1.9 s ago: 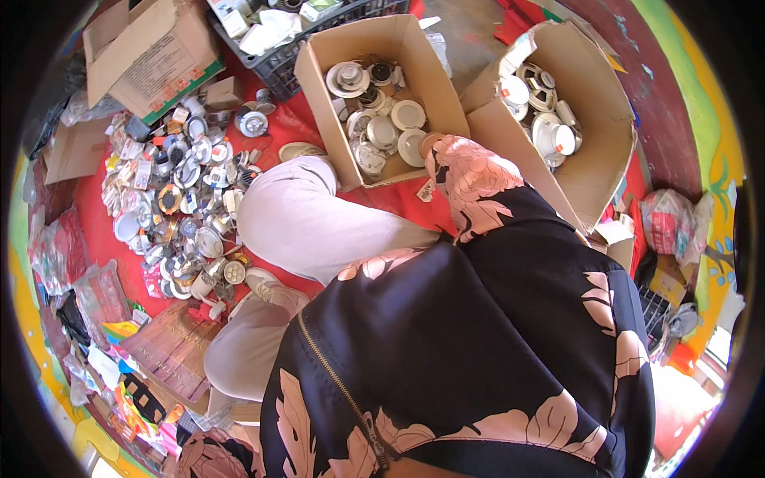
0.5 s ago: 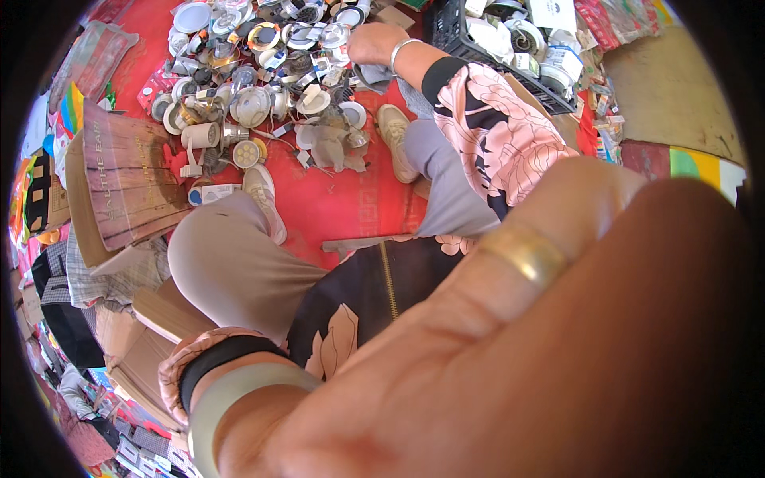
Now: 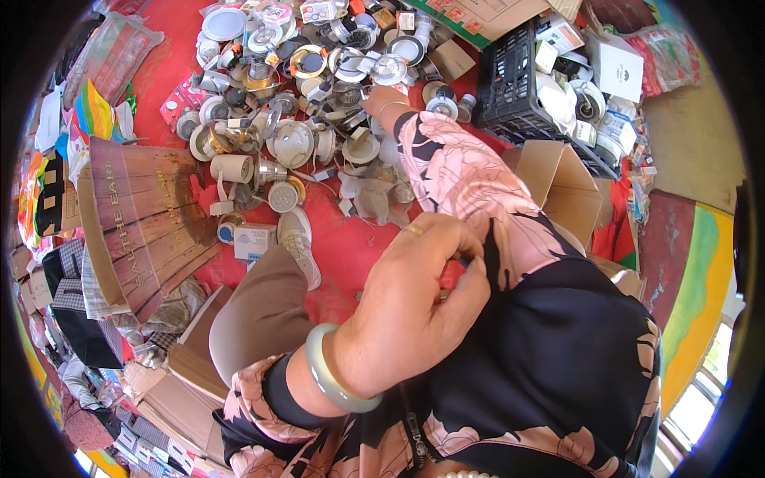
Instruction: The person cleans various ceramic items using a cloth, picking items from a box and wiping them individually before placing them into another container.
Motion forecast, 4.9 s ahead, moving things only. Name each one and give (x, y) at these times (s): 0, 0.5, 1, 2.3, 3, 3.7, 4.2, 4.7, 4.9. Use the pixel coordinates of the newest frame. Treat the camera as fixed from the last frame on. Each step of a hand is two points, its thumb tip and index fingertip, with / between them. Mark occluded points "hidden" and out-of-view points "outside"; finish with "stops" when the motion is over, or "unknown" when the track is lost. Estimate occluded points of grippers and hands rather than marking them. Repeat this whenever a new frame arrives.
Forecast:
round white downlight fixture: hidden (375, 103) (405, 71) (308, 170) (307, 147) (320, 202) (330, 163) (271, 160) (308, 159)
gray wiping cloth: (393, 158) (396, 150) (460, 191) (414, 142) (326, 243) (430, 162) (403, 245) (504, 130) (405, 269)
left hand: (471, 265)/(474, 254) (445, 245)/(446, 238) (255, 107)/(309, 77) (268, 151)/(330, 96) (253, 150)/(306, 122) (281, 158)/(348, 115) (254, 151)/(298, 90) (189, 169)/(239, 90) (233, 150)/(296, 89)
right hand: (364, 102)/(376, 98) (385, 104)/(388, 104) (463, 94)/(437, 84) (394, 232)/(365, 182) (396, 298)/(352, 328) (341, 306)/(283, 283) (397, 154)/(415, 77) (543, 120)/(560, 55) (420, 282)/(459, 205)

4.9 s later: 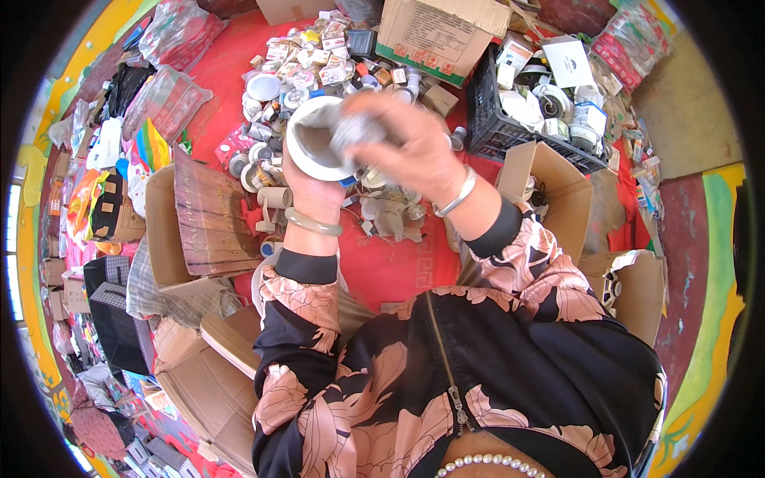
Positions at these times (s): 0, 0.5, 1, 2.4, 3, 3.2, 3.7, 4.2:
gray wiping cloth: (343, 134) (339, 141) (388, 196) (377, 193) (366, 179) (358, 195) (371, 196) (375, 201)
left hand: (284, 131)/(313, 106) (298, 124)/(323, 109) (294, 127)/(316, 112) (289, 128)/(318, 116) (296, 128)/(319, 112) (286, 135)/(300, 117) (297, 127)/(314, 120) (286, 126)/(318, 113)
right hand: (354, 145)/(352, 105) (353, 148)/(335, 131) (373, 121)/(351, 125) (361, 146)/(351, 138) (362, 156)/(343, 151) (358, 183)/(341, 179) (370, 170)/(358, 158) (363, 140)/(348, 146)

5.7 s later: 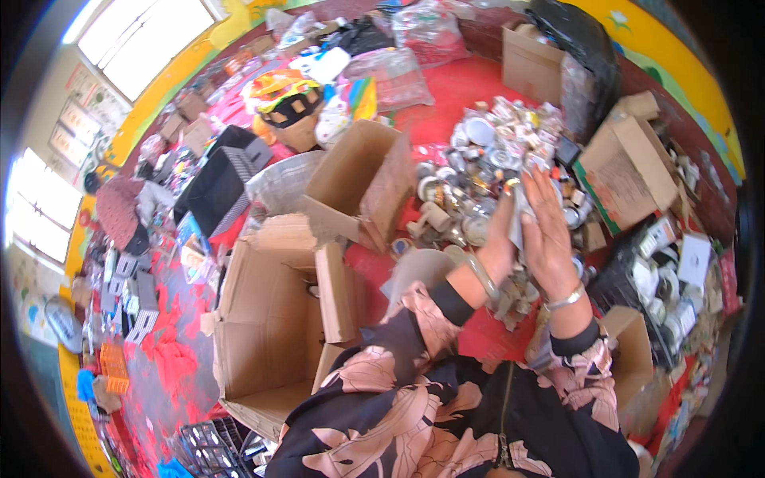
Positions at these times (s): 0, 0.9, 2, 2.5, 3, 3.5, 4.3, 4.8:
round white downlight fixture: (516, 215) (569, 170) (540, 166) (536, 173) (531, 168) (508, 149) (521, 162) (520, 163)
gray wiping cloth: (520, 227) (566, 205) (596, 172) (556, 172) (554, 170) (537, 170) (563, 163) (541, 235)
left hand: (498, 191)/(522, 184) (536, 158)/(545, 160) (516, 146)/(547, 144) (527, 161)/(552, 161) (519, 153)/(544, 154) (484, 130)/(515, 124) (504, 147)/(529, 142) (497, 144)/(519, 138)
right hand: (520, 219)/(523, 177) (591, 171)/(588, 166) (605, 175)/(610, 161) (550, 190)/(566, 161) (545, 189)/(563, 154) (540, 204)/(537, 177) (553, 186)/(557, 165) (545, 198)/(549, 177)

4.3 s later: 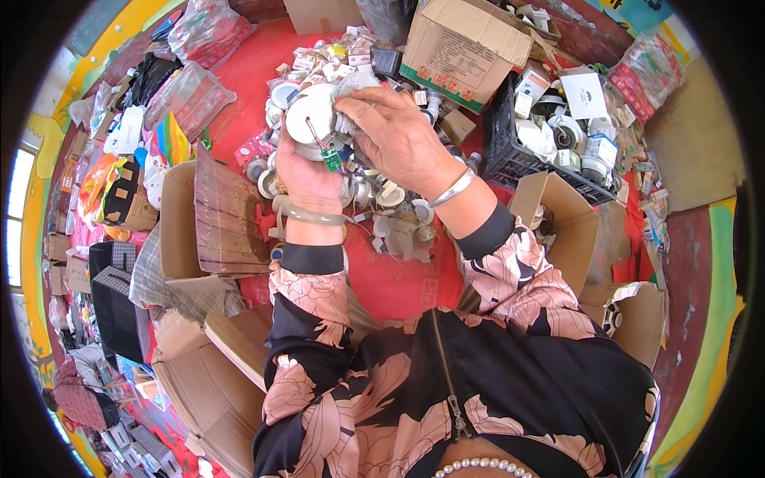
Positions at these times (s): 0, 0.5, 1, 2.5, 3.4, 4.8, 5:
round white downlight fixture: (313, 121) (314, 122) (295, 117) (357, 139) (368, 138) (338, 135) (347, 132)
gray wiping cloth: (355, 96) (374, 193) (432, 103) (432, 161) (431, 153) (341, 128) (382, 145)
left hand: (285, 118)/(311, 93) (275, 121)/(299, 95) (234, 125)/(288, 74) (307, 110)/(362, 100) (324, 111)/(361, 104) (301, 117)/(345, 97) (303, 115)/(346, 95)
right hand: (358, 129)/(347, 103) (357, 147)/(346, 122) (462, 63)/(462, 50) (405, 124)/(396, 112) (435, 94)/(436, 90) (352, 132)/(344, 119) (394, 92)/(387, 85)

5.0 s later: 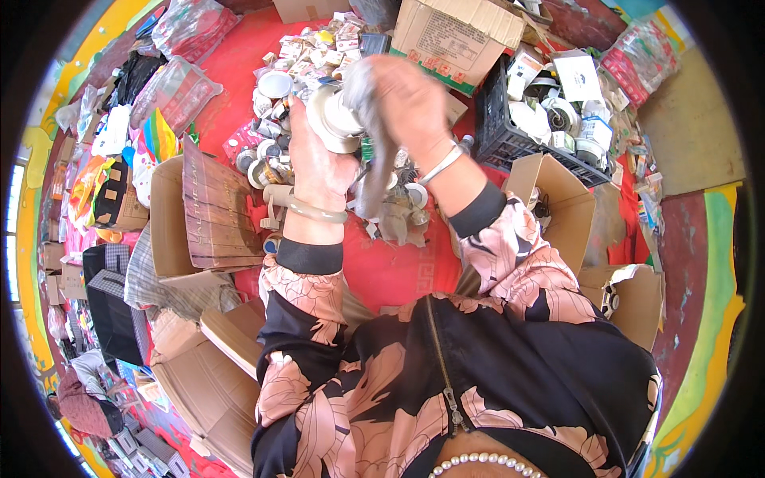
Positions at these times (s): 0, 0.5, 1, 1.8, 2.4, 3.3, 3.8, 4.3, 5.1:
round white downlight fixture: (335, 117) (303, 113) (294, 113) (270, 122) (297, 128) (322, 98) (326, 107) (335, 110) (342, 127)
gray wiping cloth: (372, 129) (435, 100) (344, 175) (441, 105) (382, 126) (365, 111) (396, 127) (342, 121) (385, 173)
left hand: (288, 102)/(332, 80) (250, 111)/(294, 80) (233, 122)/(283, 81) (223, 130)/(256, 78) (212, 143)/(300, 77) (275, 127)/(313, 88) (280, 124)/(316, 66) (311, 132)/(341, 78) (346, 137)/(351, 98)
right hand: (382, 74)/(374, 67) (442, 45)/(435, 34) (334, 140)/(328, 129) (455, 48)/(438, 47) (375, 89)/(368, 70) (355, 154)/(340, 136) (392, 70)/(385, 42) (347, 115)/(337, 102) (368, 99)/(367, 87)

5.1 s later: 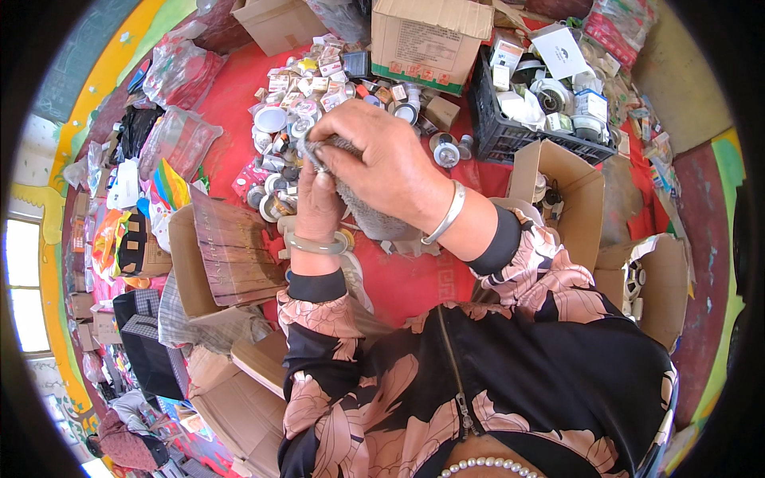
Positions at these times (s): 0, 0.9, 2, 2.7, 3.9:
round white downlight fixture: (325, 161) (324, 165) (315, 167) (287, 162) (294, 161)
gray wiping cloth: (366, 201) (367, 206) (370, 173) (350, 207) (363, 180)
left hand: (326, 174)/(332, 130) (326, 175)/(332, 134) (250, 157)/(301, 121) (226, 180)/(263, 131) (241, 165)/(277, 126)
right hand: (337, 135)/(334, 124) (334, 139)/(330, 131) (336, 145)/(329, 137) (332, 171)/(314, 156) (341, 150)/(328, 140)

